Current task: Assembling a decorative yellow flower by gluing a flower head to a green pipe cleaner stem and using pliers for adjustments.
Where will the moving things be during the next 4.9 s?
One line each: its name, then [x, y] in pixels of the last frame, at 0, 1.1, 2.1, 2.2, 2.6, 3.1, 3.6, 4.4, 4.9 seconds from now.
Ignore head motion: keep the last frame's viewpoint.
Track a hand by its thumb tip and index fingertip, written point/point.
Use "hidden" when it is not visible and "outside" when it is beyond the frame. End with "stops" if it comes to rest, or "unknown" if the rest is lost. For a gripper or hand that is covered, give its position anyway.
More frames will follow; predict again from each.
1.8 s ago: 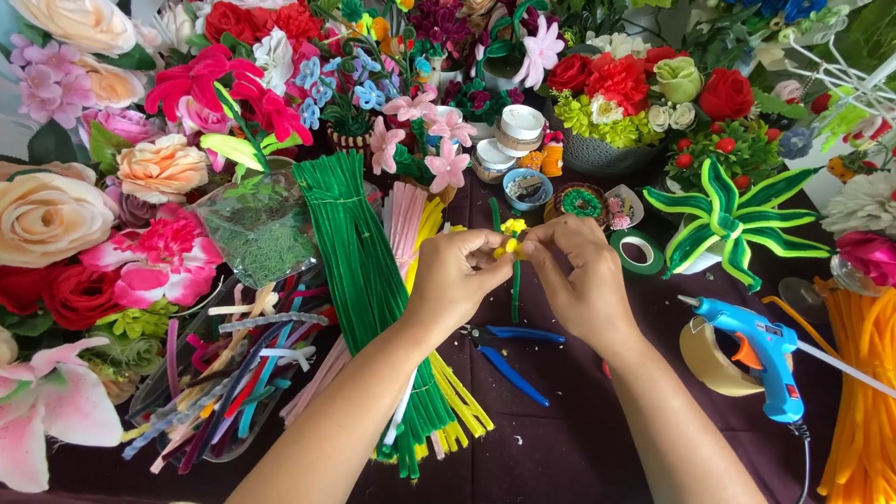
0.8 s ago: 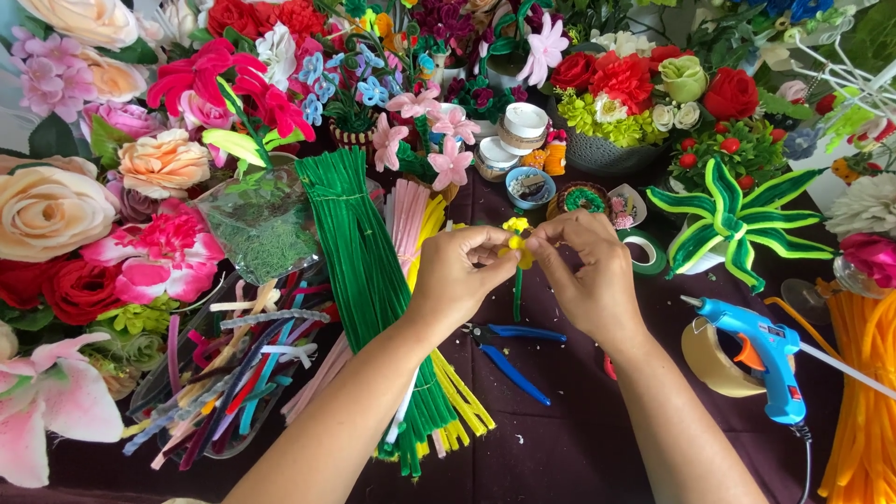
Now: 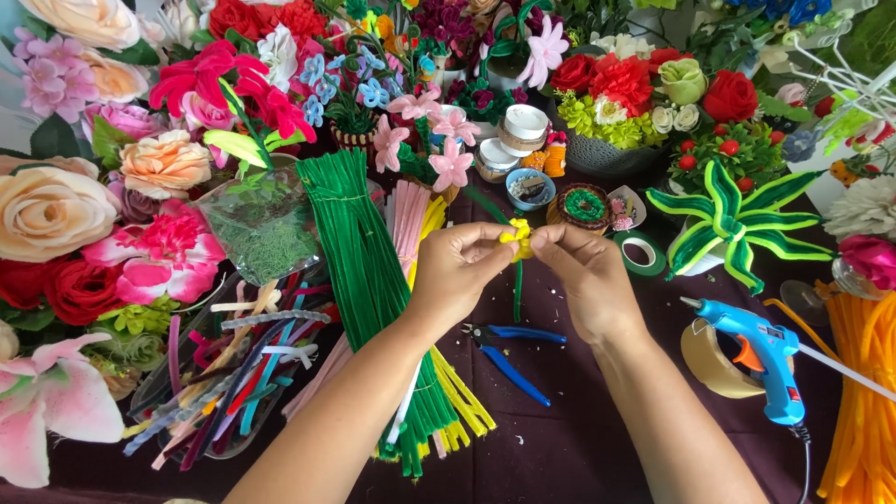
right hand: [529, 237]/[526, 242] [527, 234]/[519, 244] [526, 249]/[518, 258] [530, 242]/[523, 251] [547, 228]/[537, 236] [530, 245]/[525, 252] [547, 221]/[530, 234] [511, 243]/[515, 246] [526, 238]/[526, 246]

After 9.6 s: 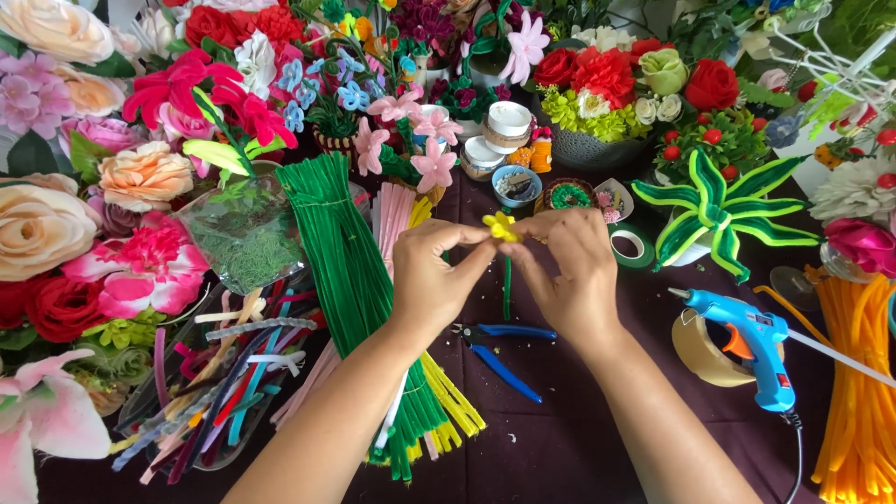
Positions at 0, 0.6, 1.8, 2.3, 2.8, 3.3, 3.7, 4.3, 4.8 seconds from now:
yellow pipe cleaner flower with green stem: [500, 228] [501, 230] [508, 233] [523, 271] [523, 276] [517, 282] [516, 282] [509, 250] [498, 237]
left hand: [500, 241]/[497, 234] [496, 241]/[497, 250] [508, 241]/[505, 233] [524, 270]/[525, 268] [520, 276]/[519, 277] [508, 280]/[509, 284] [509, 278]/[512, 278] [504, 255]/[502, 242] [504, 247]/[505, 226]
right hand: [505, 242]/[518, 234] [515, 235]/[518, 239] [500, 265]/[519, 199] [512, 281]/[511, 267] [517, 281]/[510, 275] [515, 292]/[506, 275] [517, 289]/[504, 275] [524, 271]/[524, 239] [510, 238]/[506, 230]

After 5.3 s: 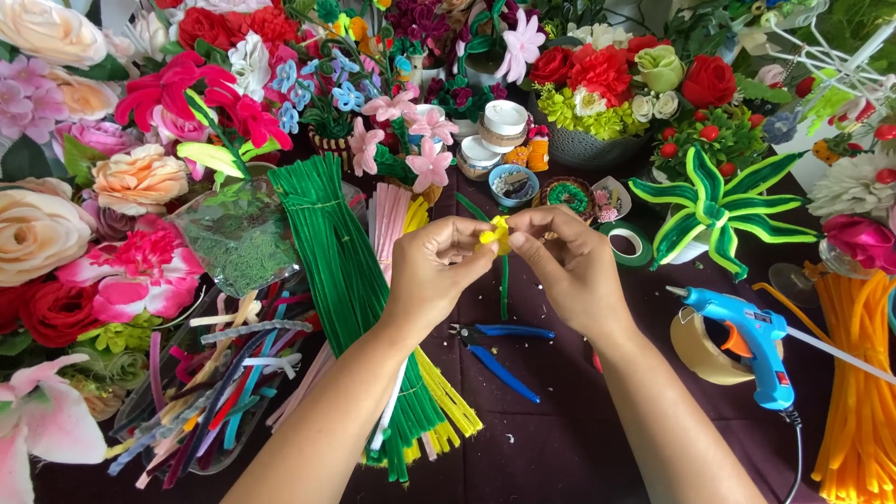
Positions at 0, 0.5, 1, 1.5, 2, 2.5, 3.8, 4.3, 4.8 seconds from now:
left hand: [500, 248]/[496, 227] [500, 253]/[501, 239] [499, 246]/[503, 221] [499, 250]/[499, 234] [500, 252]/[502, 237] [502, 257]/[501, 245] [485, 234]/[495, 232] [494, 242]/[491, 222] [500, 245]/[497, 230]
right hand: [509, 233]/[508, 229] [506, 240]/[503, 249] [504, 228]/[501, 232] [501, 230]/[504, 225] [508, 235]/[503, 245] [501, 248]/[499, 253] [507, 237]/[492, 219] [501, 237]/[499, 233] [500, 234]/[503, 242]

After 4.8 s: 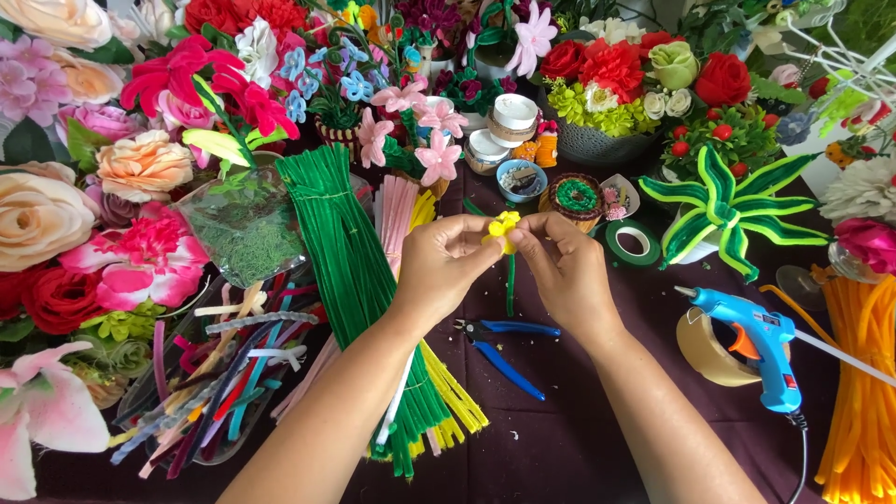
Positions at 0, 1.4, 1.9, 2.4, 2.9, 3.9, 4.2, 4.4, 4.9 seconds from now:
yellow pipe cleaner flower with green stem: [501, 232] [497, 222] [502, 229] [500, 226] [502, 228] [511, 242] [513, 247] [514, 239] [507, 240]
left hand: [511, 241]/[507, 225] [498, 228]/[499, 212] [496, 228]/[498, 209] [505, 235]/[506, 214] [500, 236]/[500, 221] [501, 242]/[501, 240] [500, 247]/[501, 246] [505, 240]/[507, 233] [514, 246]/[513, 231]
right hand: [511, 230]/[513, 238] [505, 233]/[502, 235] [519, 233]/[511, 241] [512, 228]/[509, 235] [522, 224]/[507, 231] [527, 225]/[519, 225] [523, 226]/[518, 238] [531, 223]/[523, 232] [516, 229]/[515, 240]

